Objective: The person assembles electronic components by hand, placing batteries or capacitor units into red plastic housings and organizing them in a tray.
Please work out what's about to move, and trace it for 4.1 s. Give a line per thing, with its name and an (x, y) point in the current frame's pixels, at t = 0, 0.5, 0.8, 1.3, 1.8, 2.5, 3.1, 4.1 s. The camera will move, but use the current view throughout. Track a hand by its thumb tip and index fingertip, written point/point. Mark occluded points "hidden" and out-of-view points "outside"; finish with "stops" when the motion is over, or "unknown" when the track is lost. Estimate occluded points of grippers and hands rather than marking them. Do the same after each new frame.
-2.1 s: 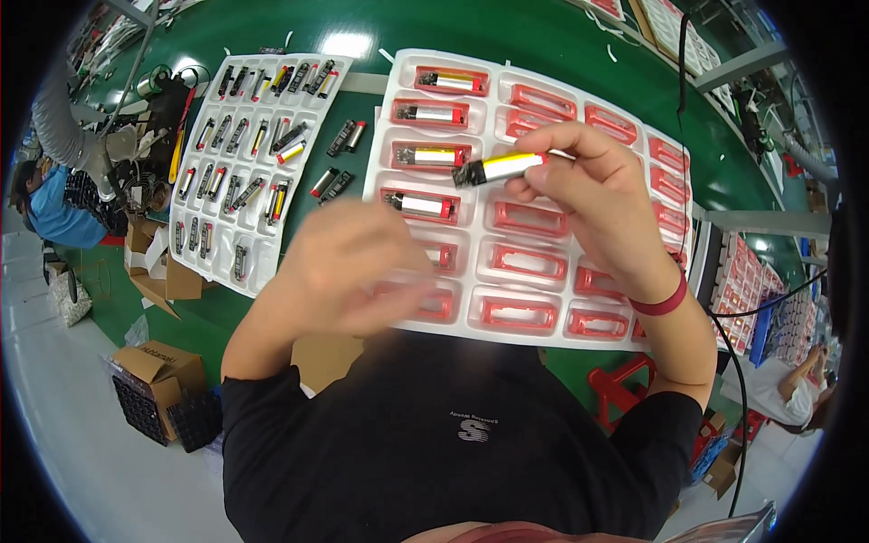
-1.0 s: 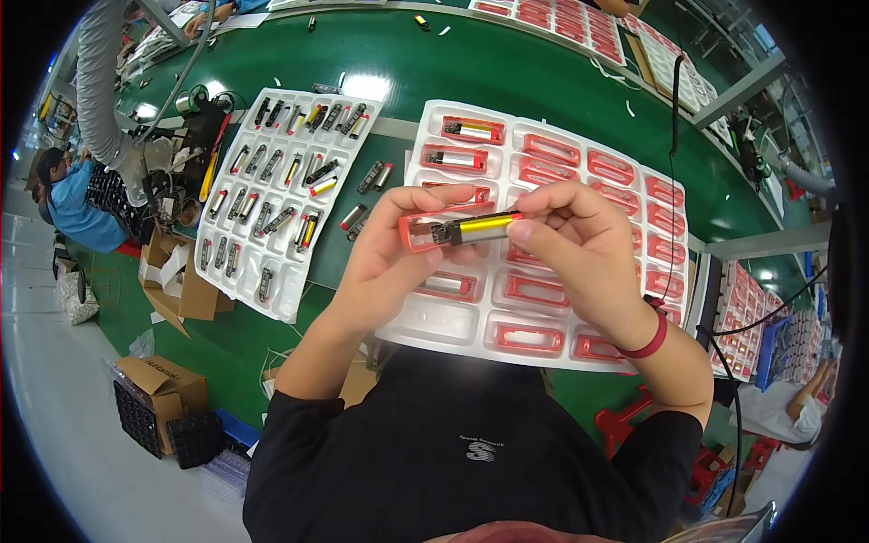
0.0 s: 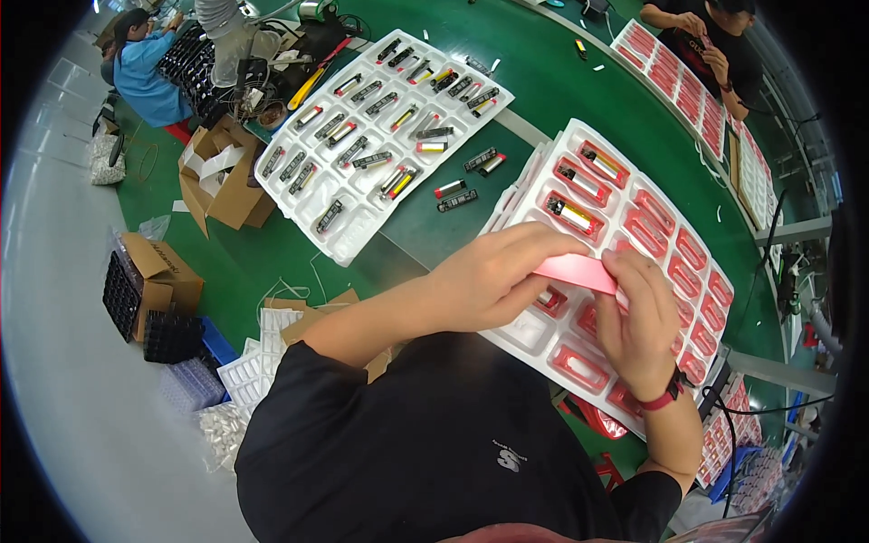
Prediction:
battery module with red cap: (566, 259) (549, 267) (563, 285) (536, 301) (514, 313) (505, 311) stops
red plastic housing: (577, 273) (538, 283) (554, 295) (556, 283) (517, 315) (505, 312) stops
battery module with red cap: (329, 216) (329, 216) (329, 216) (329, 216) (344, 204) (653, 191) (721, 211) (691, 234)
left hand: (542, 277)/(584, 249) (532, 267)/(576, 241) (554, 271)/(595, 236) (527, 232)/(546, 198) (354, 211)/(344, 198) (689, 198)/(691, 179) (685, 208)/(689, 206) (693, 239)/(712, 227)
right hand: (608, 287)/(612, 252) (604, 295)/(607, 270) (627, 310)/(632, 294) (601, 303)/(613, 278) (569, 325)/(578, 322) (706, 262)/(717, 225) (745, 230)/(742, 217) (731, 233)/(724, 223)

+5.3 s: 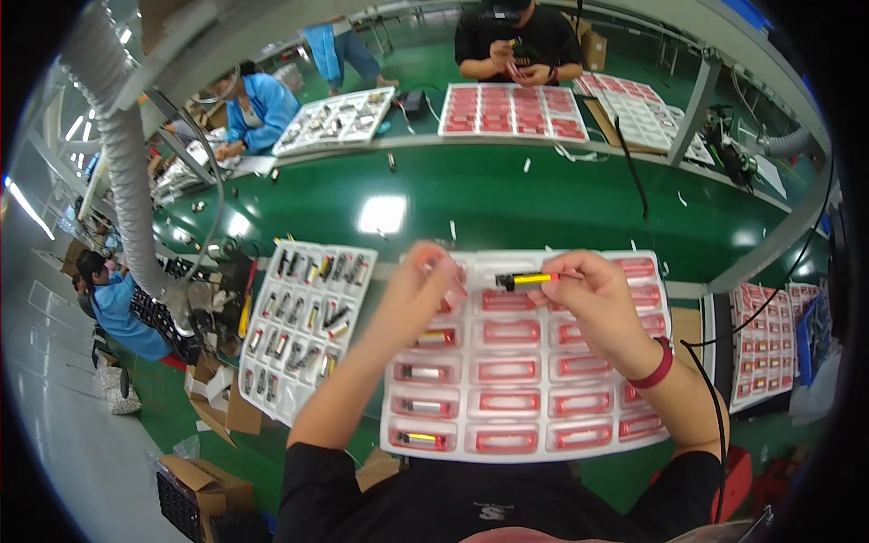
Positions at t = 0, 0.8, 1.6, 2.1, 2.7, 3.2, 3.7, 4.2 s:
battery module with red cap: (530, 280) (490, 278) (489, 280) (488, 268) (487, 257) (505, 263) stops
red plastic housing: (441, 278) (490, 278) (488, 277) (479, 288) (488, 255) (506, 263) stops
battery module with red cap: hidden hidden hidden hidden hidden (357, 193) (511, 262) (559, 255)
left hand: (455, 268)/(452, 263) (459, 273)/(486, 264) (478, 292)/(491, 265) (459, 301)/(473, 269) (316, 212)/(308, 209) (363, 190)/(358, 179) (488, 278)/(495, 242) (509, 293)/(513, 278)
right hand: (548, 287)/(543, 271) (513, 280)/(515, 263) (511, 277)/(509, 254) (501, 296)/(493, 272) (511, 252)/(512, 249) (527, 250)/(525, 226) (535, 258)/(528, 254) (582, 254)/(573, 246)

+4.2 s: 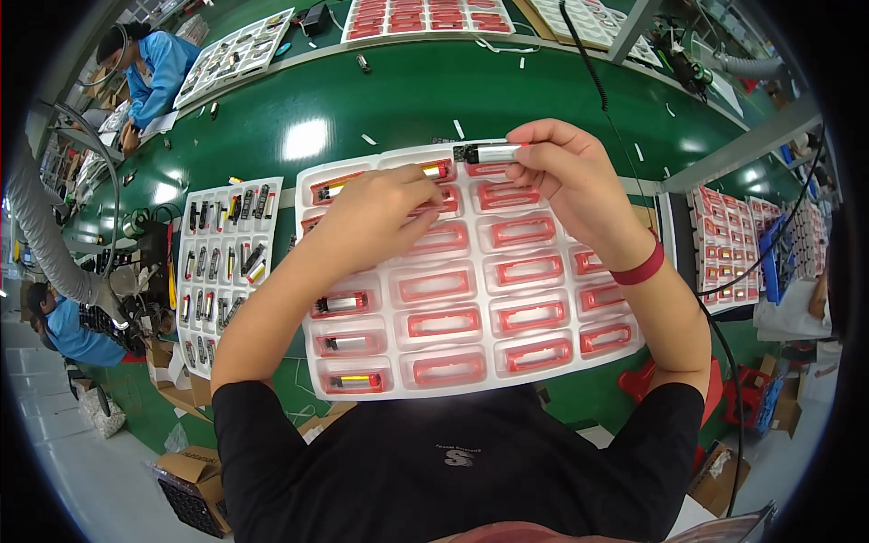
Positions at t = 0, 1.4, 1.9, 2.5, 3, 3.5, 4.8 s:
battery module with red cap: (489, 153) (403, 194) (407, 194) (403, 195) (399, 197) (394, 206) (407, 218)
red plastic housing: (434, 202) (409, 194) (410, 194) (408, 195) (405, 196) (402, 204) (411, 215)
battery module with red cap: hidden (210, 204) (210, 204) (210, 204) (210, 204) (210, 204) (305, 164)
left hand: (429, 210)/(432, 190) (391, 228)/(402, 172) (401, 228)/(408, 169) (402, 227)/(408, 169) (397, 230)/(406, 175) (386, 224)/(395, 176) (305, 169)/(310, 152)
right hand: (522, 150)/(508, 140) (435, 185)/(432, 166) (435, 184)/(427, 168) (433, 181)/(427, 168) (429, 192)/(430, 176) (430, 195)/(428, 173) (440, 200)/(432, 182)

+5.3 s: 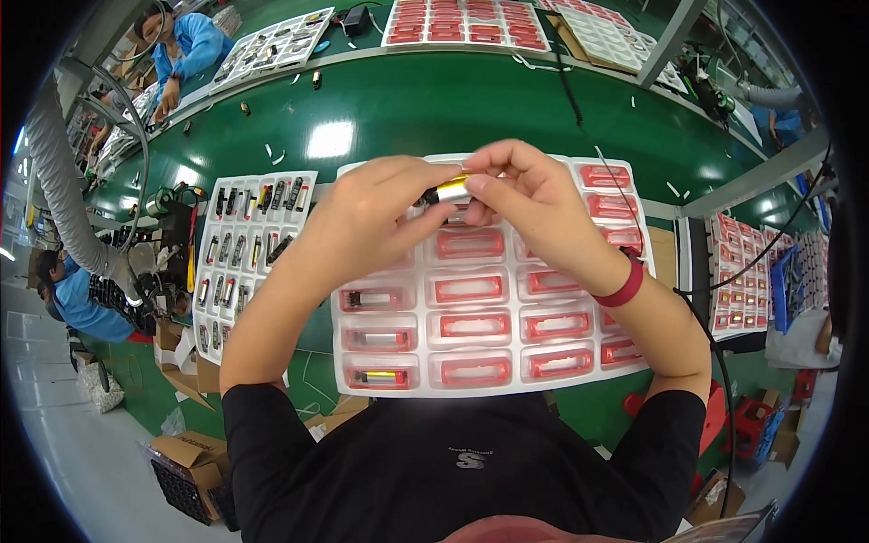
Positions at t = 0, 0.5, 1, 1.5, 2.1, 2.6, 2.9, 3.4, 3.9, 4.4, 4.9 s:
battery module with red cap: (447, 191) (494, 216) (517, 191) (500, 198) (440, 220) (438, 215) (445, 228) hidden hidden hidden (431, 254)
red plastic housing: (470, 244) (470, 244) (470, 244) (427, 197) (446, 215) (446, 213) (453, 225) (464, 211) (474, 233) (455, 273) (446, 254)
left hand: (437, 205)/(448, 167) (451, 231)/(472, 210) (460, 240)/(465, 214) (433, 223)/(435, 183) (449, 242)/(459, 195) (449, 234)/(456, 189) (454, 249)/(463, 200) (447, 230)/(460, 192) (435, 246)/(455, 214) (398, 308)/(412, 275) (225, 343)/(217, 338)
right hand: (477, 183)/(465, 163) (507, 202)/(496, 199) (530, 190)/(524, 180) (534, 190)/(523, 176) (483, 214)/(480, 193) (479, 215)/(475, 194) (484, 220)/(480, 178) (492, 227)/(486, 195) (497, 246)/(484, 217) (468, 287)/(455, 265) (463, 244)/(462, 234)

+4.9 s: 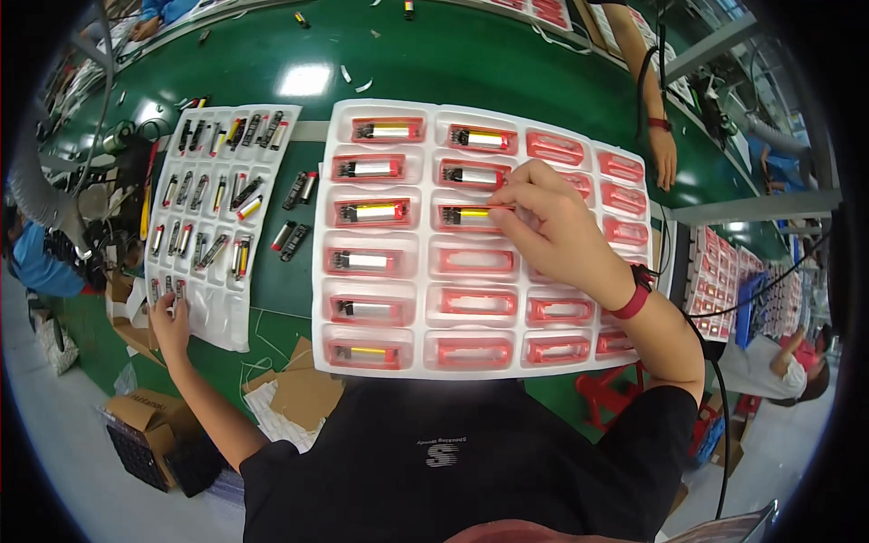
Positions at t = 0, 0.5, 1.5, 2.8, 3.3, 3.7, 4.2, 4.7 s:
battery module with red cap: (470, 216) (483, 207) hidden (494, 218) stops
red plastic housing: (471, 216) (488, 207) hidden (494, 218) stops
battery module with red cap: (179, 293) (166, 292) (562, 229) (549, 203) (536, 199) (518, 201) (501, 237) (486, 268)
red plastic housing: (475, 261) (475, 261) (475, 261) (503, 197) (513, 186) (506, 189) (550, 243) (492, 263)
left hand: (181, 299)/(172, 294) (166, 300)/(158, 291) (549, 255)/(565, 229) (505, 227)/(521, 183) (521, 226)/(548, 167) (510, 217)/(531, 175) (479, 274)/(527, 248) (167, 240)/(164, 219)
right hand: (506, 209)/(504, 197) (535, 203)/(526, 180) (586, 222)/(579, 213) (603, 218)/(594, 190) (582, 210)/(580, 183) (566, 202)/(572, 168) (573, 256)/(572, 238) (526, 277)/(522, 264)

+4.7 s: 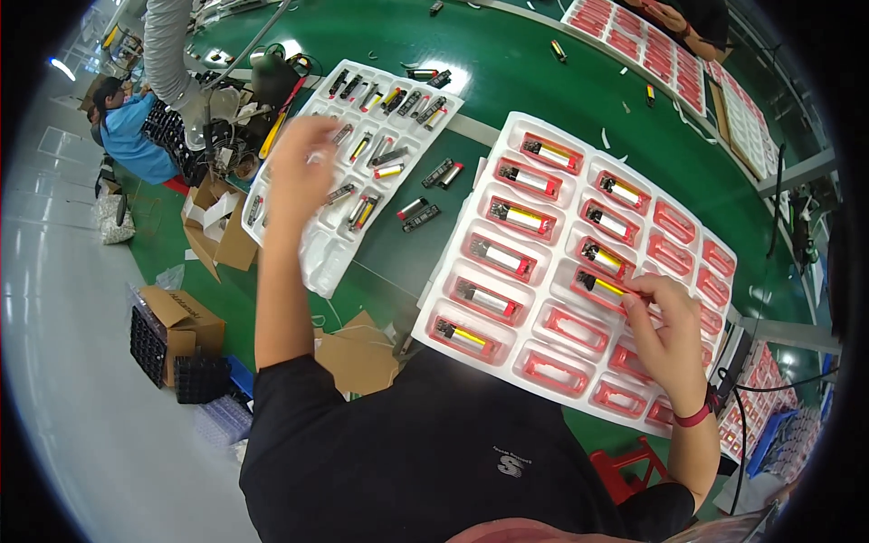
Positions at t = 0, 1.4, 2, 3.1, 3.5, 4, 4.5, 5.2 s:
battery module with red cap: hidden (582, 253) (624, 277) (679, 268) (670, 257) (646, 243) hidden hidden
red plastic housing: (574, 329) (574, 329) (574, 329) (597, 330) (620, 224) (638, 242) (653, 269) (619, 304)
left hand: (329, 157)/(336, 138) (622, 236)/(635, 240) (633, 291)/(651, 281) (602, 337)/(613, 328) (620, 251)/(647, 208) (634, 262)/(659, 225) (631, 273)/(671, 247) (601, 288)/(637, 273)
right hand: (633, 302)/(633, 290) (651, 283)/(652, 255) (678, 281)/(669, 276) (713, 283)/(707, 265) (703, 271)/(701, 251) (675, 259)/(678, 244) (678, 295)/(688, 261) (642, 326)/(647, 294)

